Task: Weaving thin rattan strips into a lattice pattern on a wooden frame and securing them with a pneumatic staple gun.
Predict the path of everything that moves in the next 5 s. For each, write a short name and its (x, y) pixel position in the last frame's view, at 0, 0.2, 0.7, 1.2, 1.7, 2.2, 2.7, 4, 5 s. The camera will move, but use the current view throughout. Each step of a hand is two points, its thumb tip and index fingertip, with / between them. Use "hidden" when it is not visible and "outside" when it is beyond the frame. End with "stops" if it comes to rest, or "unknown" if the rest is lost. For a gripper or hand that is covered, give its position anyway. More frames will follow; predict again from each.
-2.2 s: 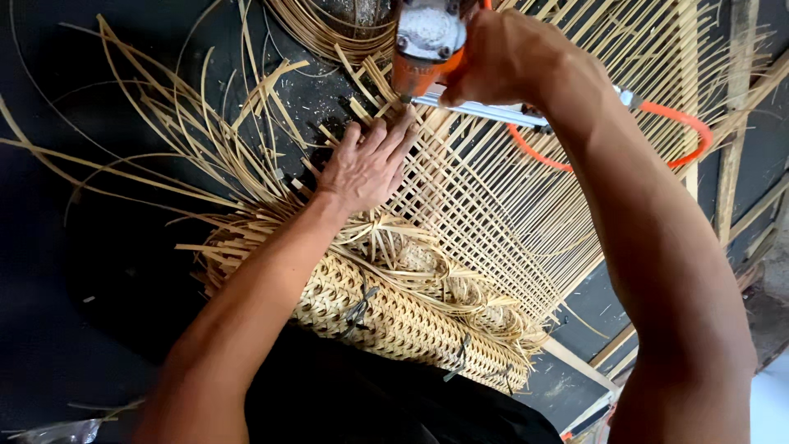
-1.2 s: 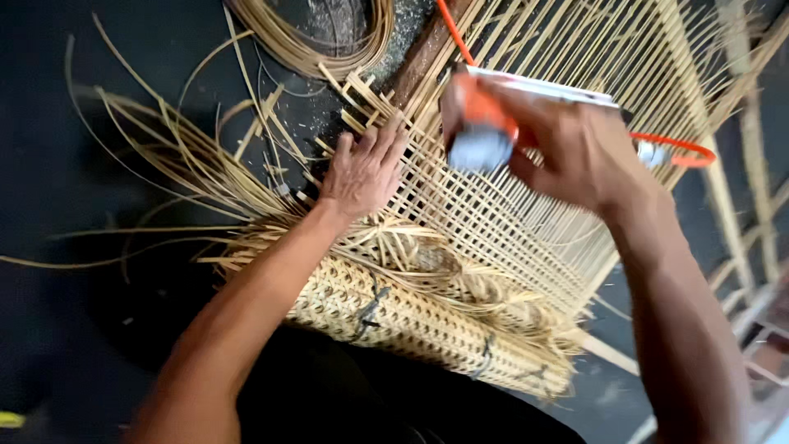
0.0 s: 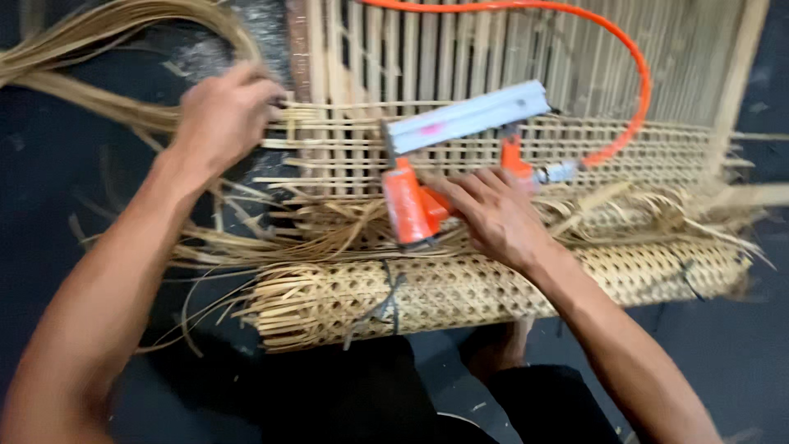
orange pneumatic staple gun with hose: (450, 179) (475, 140) (706, 66) (730, 133) outside outside outside outside outside
long thin rattan strip: (499, 124) (499, 124) (499, 124) (499, 124) (499, 124) (499, 124) (499, 124) (503, 136) (489, 137)
left hand: (275, 110)/(284, 93) (300, 169)/(300, 160) (416, 266)/(406, 233) (415, 260)/(411, 236) (401, 277)/(399, 243) (329, 297)/(324, 270) (403, 277)/(394, 262) (433, 151)/(417, 163) (416, 136)/(429, 143)
right hand: (467, 206)/(428, 175) (494, 183)/(458, 123) (682, 73)/(663, 47) (654, 159)/(670, 160) outside (788, 76)/outside (788, 67)/outside (584, 131)/(581, 116) (500, 134)/(468, 132)

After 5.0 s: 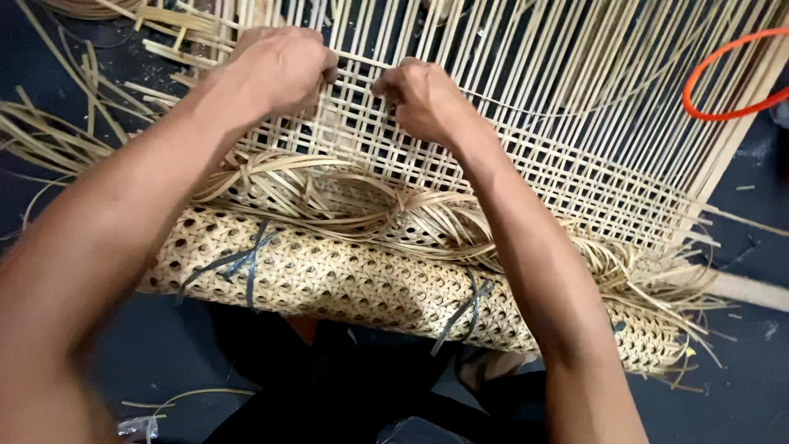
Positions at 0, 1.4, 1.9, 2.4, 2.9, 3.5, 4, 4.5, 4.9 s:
long thin rattan strip: (438, 126) (443, 108) (492, 127) (480, 129) (484, 130) (503, 131) (500, 130) (514, 133) (517, 133)
left hand: (297, 73)/(317, 89) (423, 134)/(437, 141) (499, 149)/(512, 163) (519, 172)/(514, 180) (583, 187)/(596, 183) (624, 199)/(624, 198) (629, 209)/(644, 200) (637, 218)/(646, 210) (653, 225)/(670, 213)
right hand: (406, 104)/(374, 93) (503, 151)/(471, 137) (591, 180)/(548, 161) (596, 185)/(559, 160) (662, 216)/(627, 189) (704, 218)/(669, 203) (687, 210)/(674, 216) (713, 220)/(675, 210) (716, 227)/(692, 214)

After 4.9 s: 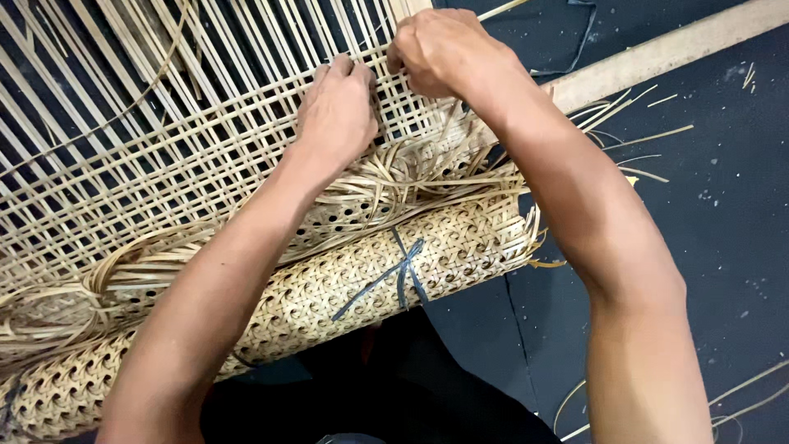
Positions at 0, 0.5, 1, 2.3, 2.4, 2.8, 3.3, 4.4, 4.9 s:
long thin rattan strip: (191, 123) (168, 125) (169, 134) (99, 160) (82, 172) (57, 189) stops
thin curved rattan strip: (111, 120) (111, 120) (111, 120) (111, 120) (122, 116) (119, 112) (133, 110) (72, 140) (35, 157)
left hand: (353, 121)/(368, 89) (295, 138)/(328, 119) (258, 131)/(283, 99) (135, 172)/(165, 156) (70, 183)/(101, 166) (41, 209)/(54, 192) (49, 208)/(62, 192) outside outside
right hand: (418, 67)/(395, 68) (411, 35)/(386, 38) (362, 61)/(317, 70) (235, 120)/(228, 118) (205, 124)/(198, 117) (101, 188)/(90, 181) (120, 180)/(103, 178) outside outside

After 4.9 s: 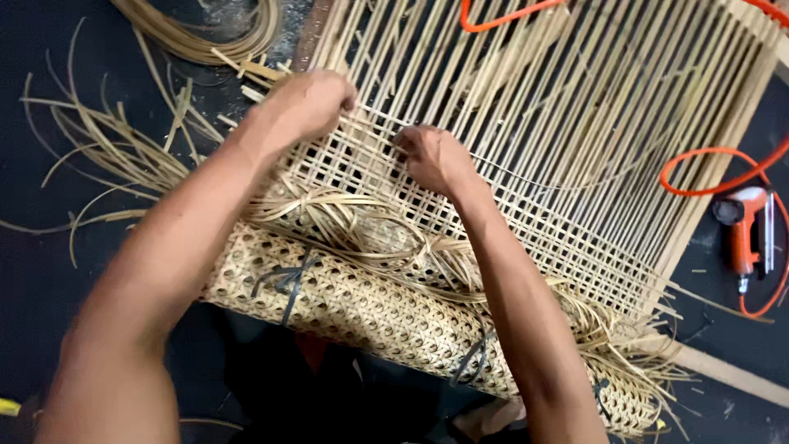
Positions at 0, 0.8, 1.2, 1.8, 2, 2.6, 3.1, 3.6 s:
left hand: (333, 112)/(348, 120) (309, 110)/(335, 120) (367, 130)/(384, 131) (380, 132)/(385, 141) (375, 120)/(385, 133) (356, 135)/(353, 131) (448, 177)/(456, 171) (462, 182)/(462, 182)
right hand: (416, 157)/(391, 144) (391, 144)/(363, 130) (434, 158)/(413, 144) (429, 155)/(410, 154) (425, 154)/(409, 149) (404, 151)/(384, 138) (499, 200)/(488, 185) (502, 200)/(489, 191)

